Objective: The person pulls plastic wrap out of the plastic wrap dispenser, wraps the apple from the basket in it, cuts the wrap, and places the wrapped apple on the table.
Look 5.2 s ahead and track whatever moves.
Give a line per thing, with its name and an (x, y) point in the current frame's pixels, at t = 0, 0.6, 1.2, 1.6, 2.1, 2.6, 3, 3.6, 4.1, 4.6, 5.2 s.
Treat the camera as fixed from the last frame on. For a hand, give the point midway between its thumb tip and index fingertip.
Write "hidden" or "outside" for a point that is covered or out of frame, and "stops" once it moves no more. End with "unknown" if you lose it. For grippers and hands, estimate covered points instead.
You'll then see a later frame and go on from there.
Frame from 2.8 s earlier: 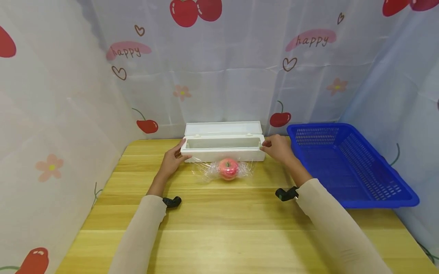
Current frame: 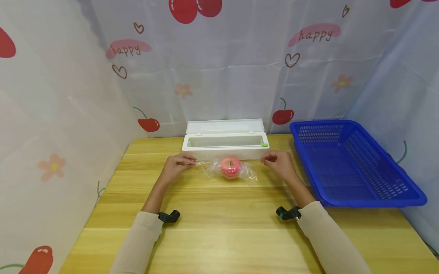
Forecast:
left hand: (196, 164) (195, 167) (196, 169) (196, 168) (196, 152) (217, 154) (224, 158) (226, 163) (229, 166) stops

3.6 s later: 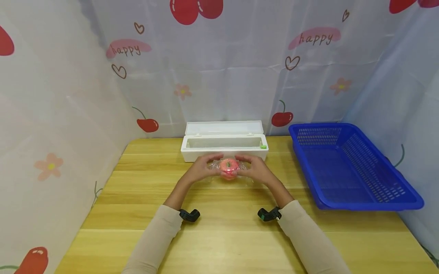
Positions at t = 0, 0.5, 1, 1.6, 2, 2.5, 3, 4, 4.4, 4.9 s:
red apple: (229, 169) (229, 168) (229, 168) (230, 167) (229, 163) (229, 159) (230, 158) (229, 155) (230, 153) (231, 152)
clear plastic wrap sheet: (228, 168) (229, 168) (229, 168) (230, 167) (229, 163) (230, 160) (230, 158) (230, 156) stops
left hand: (226, 165) (228, 167) (227, 168) (228, 168) (228, 164) (228, 160) (227, 158) (228, 154) (227, 152) (227, 150)
right hand: (236, 164) (236, 165) (235, 167) (235, 168) (234, 164) (235, 159) (235, 158) (235, 155) (237, 153) (238, 150)

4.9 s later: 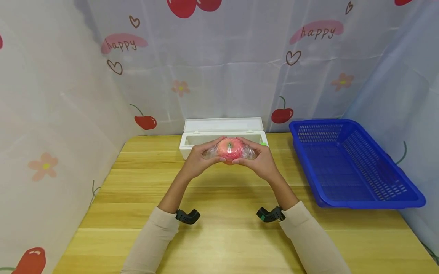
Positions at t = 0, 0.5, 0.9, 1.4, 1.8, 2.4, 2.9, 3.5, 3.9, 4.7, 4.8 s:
left hand: (226, 148) (227, 147) (228, 147) (227, 148) (228, 146) (225, 147) (225, 146) (225, 147) (218, 138) (224, 142) (225, 143)

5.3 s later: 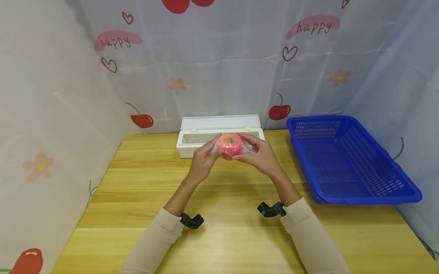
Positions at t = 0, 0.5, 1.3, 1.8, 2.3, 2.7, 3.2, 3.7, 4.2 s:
left hand: (224, 143) (226, 144) (227, 144) (225, 141) (225, 143) (225, 145) (221, 143) (221, 139) (214, 140)

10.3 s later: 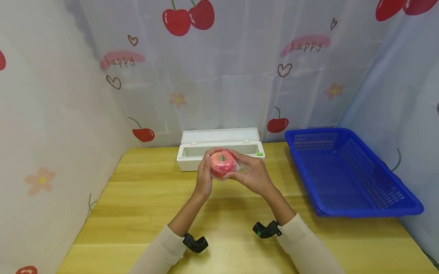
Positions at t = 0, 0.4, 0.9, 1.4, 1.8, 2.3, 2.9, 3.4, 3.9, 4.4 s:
red apple: (222, 164) (222, 165) (221, 166) (219, 164) (218, 164) (223, 162) (226, 159) (225, 158) (223, 156) (222, 154)
clear plastic wrap sheet: (227, 166) (226, 166) (225, 168) (223, 166) (222, 166) (226, 163) (230, 160) (226, 159) (224, 157) (224, 156)
left hand: (217, 152) (214, 152) (213, 154) (208, 149) (210, 152) (216, 149) (227, 155) (225, 156) (223, 154) (221, 152)
right hand: (228, 164) (228, 164) (226, 166) (226, 164) (225, 164) (229, 161) (234, 158) (233, 157) (232, 155) (232, 153)

